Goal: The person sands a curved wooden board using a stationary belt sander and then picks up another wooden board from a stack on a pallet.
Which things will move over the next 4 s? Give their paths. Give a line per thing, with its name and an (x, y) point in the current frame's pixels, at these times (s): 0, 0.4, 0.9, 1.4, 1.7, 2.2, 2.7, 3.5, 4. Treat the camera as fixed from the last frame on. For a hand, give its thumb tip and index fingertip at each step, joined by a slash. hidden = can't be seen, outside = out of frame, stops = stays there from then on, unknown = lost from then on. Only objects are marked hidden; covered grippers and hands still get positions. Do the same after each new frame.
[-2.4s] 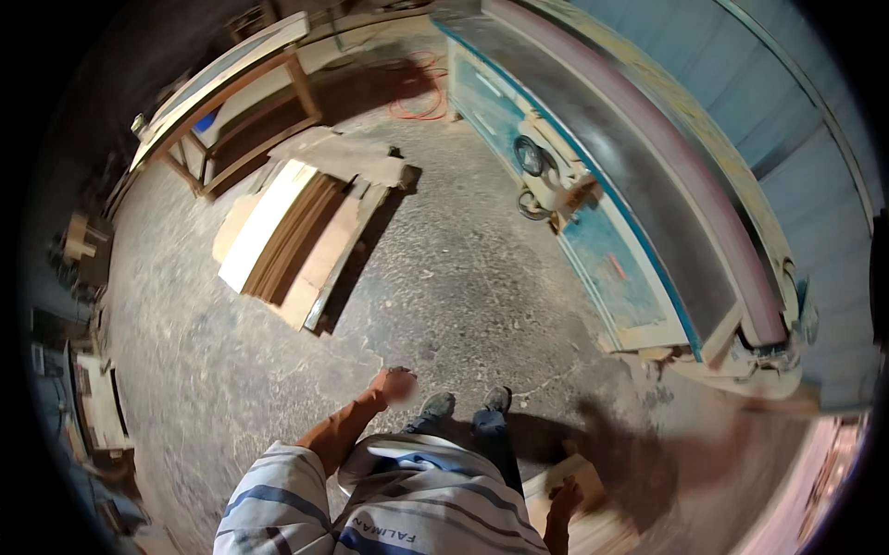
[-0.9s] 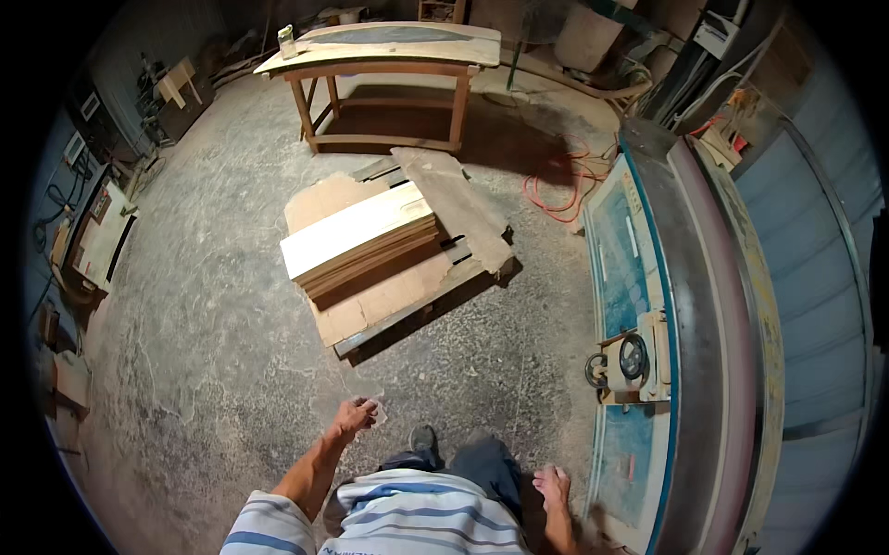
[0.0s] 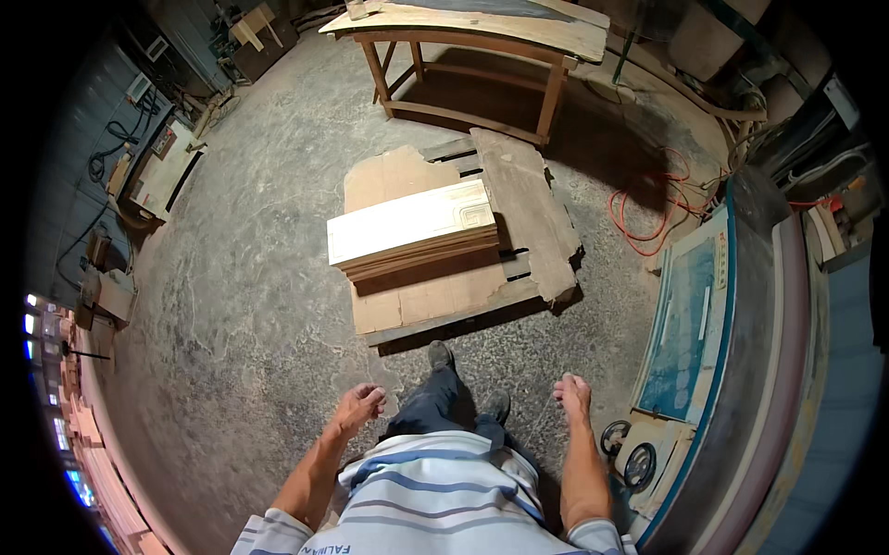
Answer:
light wooden board with carved groove pattern: (411, 221) (411, 221) (411, 221) (411, 221) (411, 221) (409, 225) (401, 234) (379, 229) (327, 280)
left hand: (382, 390)/(384, 393) (368, 335)/(371, 343) (373, 346)/(377, 355) (432, 376)/(419, 376) (448, 369)/(436, 367) (452, 365)/(439, 365) (453, 363)/(439, 364) (378, 253)/(388, 257) (294, 320)/(315, 303)
right hand: (567, 376)/(561, 379) (547, 348)/(544, 353) (528, 308)/(525, 313) (503, 243)/(508, 242) (494, 229)/(509, 218) (487, 238)/(494, 236) (474, 252)/(478, 255) (444, 249)/(450, 244) (467, 240)/(467, 229)

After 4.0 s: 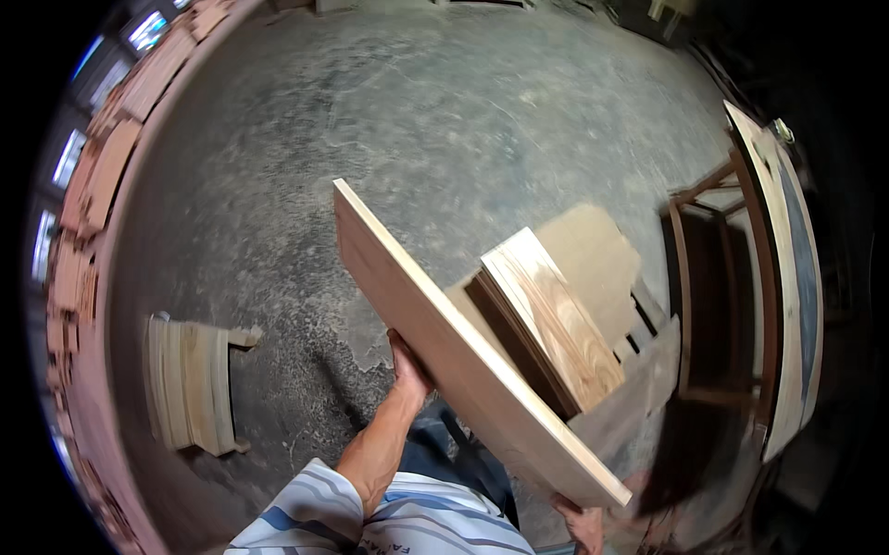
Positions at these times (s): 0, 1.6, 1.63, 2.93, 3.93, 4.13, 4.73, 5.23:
light wooden board with carved groove pattern: (458, 358) (236, 449) (236, 457) outside outside outside outside outside
left hand: (393, 320)/(426, 319) (228, 517)/(225, 485) (232, 521)/(227, 490) outside outside outside outside outside
right hand: (554, 496)/(568, 476) (453, 425)/(434, 414) (439, 428)/(424, 417) (210, 522)/(225, 529) outside outside outside outside

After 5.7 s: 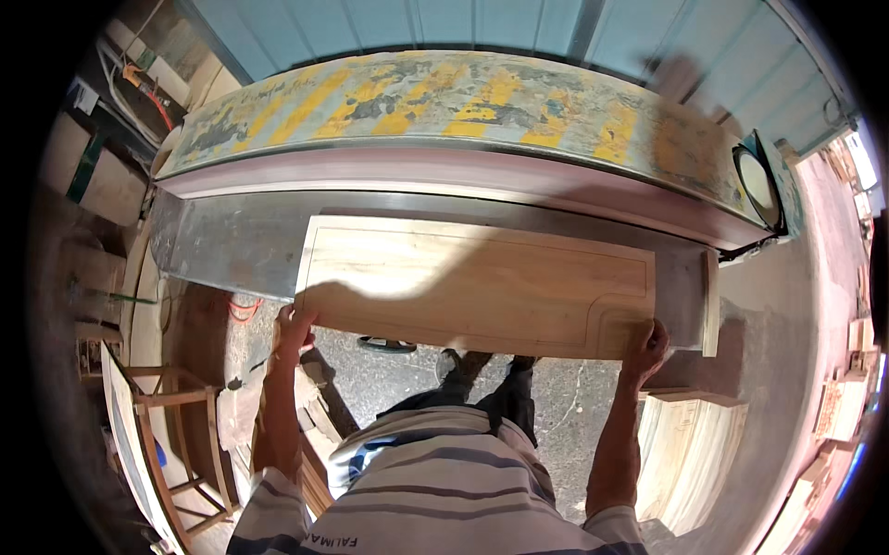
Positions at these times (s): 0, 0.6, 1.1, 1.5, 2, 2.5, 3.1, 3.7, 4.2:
light wooden board with carved groove pattern: (475, 286) (481, 254) (455, 253) (432, 247) (452, 245) (508, 255) (442, 247) (503, 256) (495, 253)
left hand: (315, 310)/(299, 305) (325, 273)/(301, 275) (280, 266)/(266, 267) (257, 265)/(254, 270) (277, 264)/(269, 276) (313, 279)/(300, 284) (269, 264)/(256, 264) (351, 283)/(326, 274) (345, 277)/(322, 272)
right hand: (649, 321)/(655, 320) (660, 291)/(657, 291) (608, 290)/(610, 287) (579, 282)/(583, 282) (626, 282)/(624, 285) (666, 287)/(661, 289) (589, 283)/(592, 281) (685, 294)/(673, 293) (678, 292)/(665, 293)

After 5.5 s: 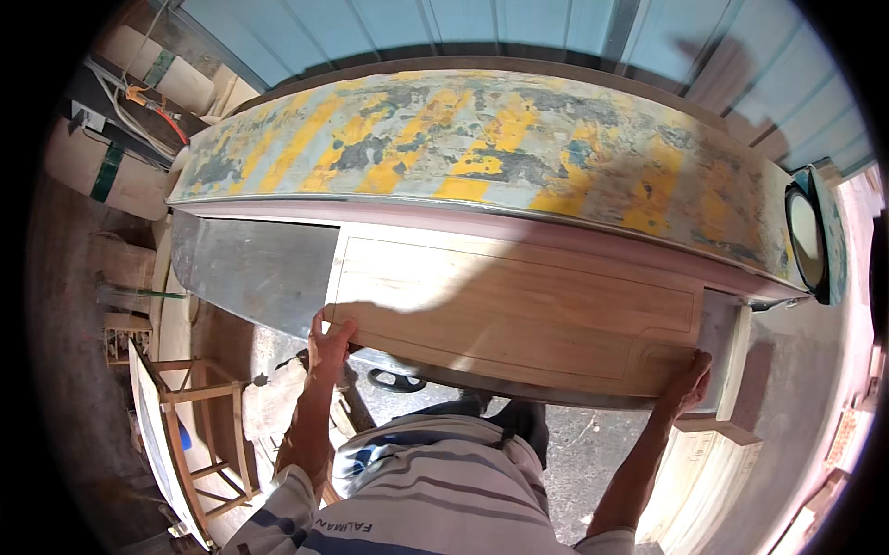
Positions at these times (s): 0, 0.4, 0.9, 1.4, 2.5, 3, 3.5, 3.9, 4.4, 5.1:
light wooden board with carved groove pattern: (517, 305) (513, 309) (451, 297) (429, 337) (502, 347) (452, 357) (483, 359) (499, 341) (511, 337) (518, 329)
left hand: (352, 320)/(331, 307) (333, 315)/(317, 305) (284, 306)/(277, 300) (268, 315)/(278, 317) (262, 287)/(278, 276) (246, 320)/(269, 294) (243, 302)/(257, 281) (288, 316)/(284, 293) (327, 295)/(320, 292) (334, 334)/(322, 327)
right hand: (709, 356)/(698, 351) (692, 356)/(684, 348) (615, 349)/(621, 340) (594, 362)/(611, 349) (732, 392)/(728, 360) (744, 383)/(734, 358) (728, 390)/(729, 361) (664, 379)/(679, 355) (663, 379)/(670, 375) (672, 379)/(680, 372)

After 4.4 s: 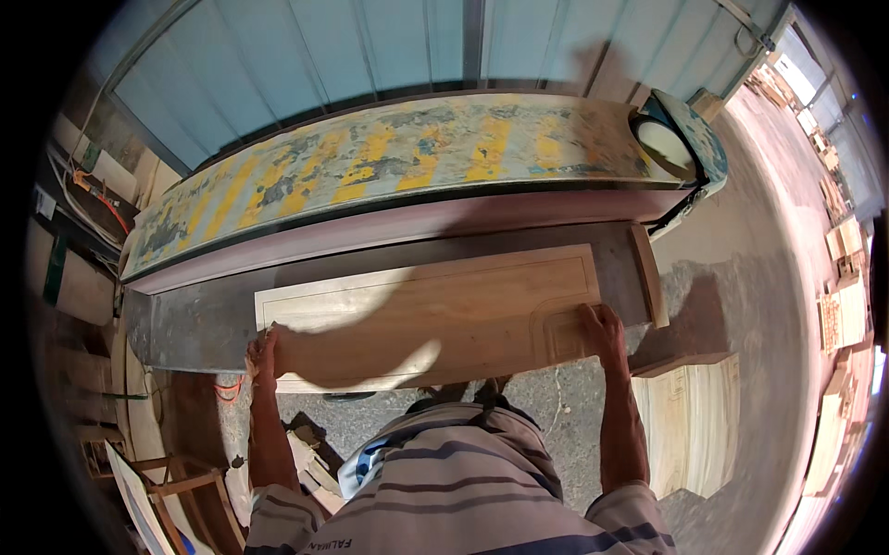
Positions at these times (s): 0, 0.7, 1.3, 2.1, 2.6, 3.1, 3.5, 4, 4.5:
light wooden board with carved groove pattern: (431, 322) (434, 312) (437, 289) (423, 287) (440, 290) (460, 290) (444, 291) (415, 298) (373, 344)
left hand: (271, 334)/(265, 336) (284, 367)/(273, 367) (279, 346)/(264, 342) (265, 344)/(251, 341) (275, 345)/(262, 342) (295, 347)/(276, 342) (300, 346)/(279, 344) (282, 346)/(263, 346) (235, 381)/(232, 386)
right hand: (583, 314)/(589, 310) (590, 310)/(597, 303) (585, 283)/(590, 281) (569, 285)/(575, 287) (583, 284)/(588, 284) (613, 281)/(610, 284) (616, 283)/(607, 283) (592, 288)/(587, 286) (524, 340)/(532, 333)

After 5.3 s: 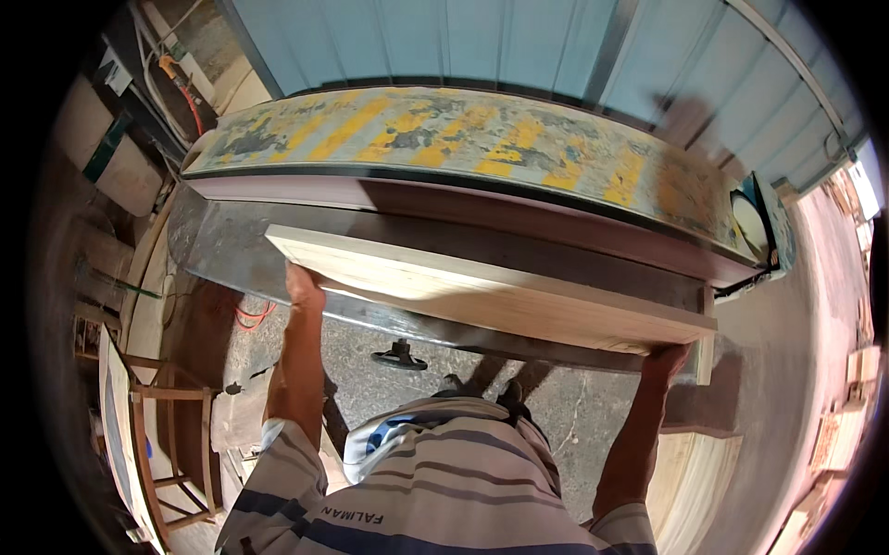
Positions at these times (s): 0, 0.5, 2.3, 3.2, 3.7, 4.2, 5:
light wooden board with carved groove pattern: (486, 296) (494, 298) (503, 304) (505, 283) (478, 283) (500, 288) (487, 285)
left hand: (286, 252)/(298, 245) (279, 258)/(292, 252) (322, 310)/(320, 310) (352, 292)/(328, 289) (307, 286)/(293, 285) (336, 293)/(314, 290) (321, 292)/(306, 290)
right hand: (686, 334)/(680, 321) (678, 331)/(677, 320) (659, 358)/(657, 354) (669, 319)/(656, 322) (630, 320)/(625, 317) (661, 324)/(648, 325) (651, 324)/(642, 323)

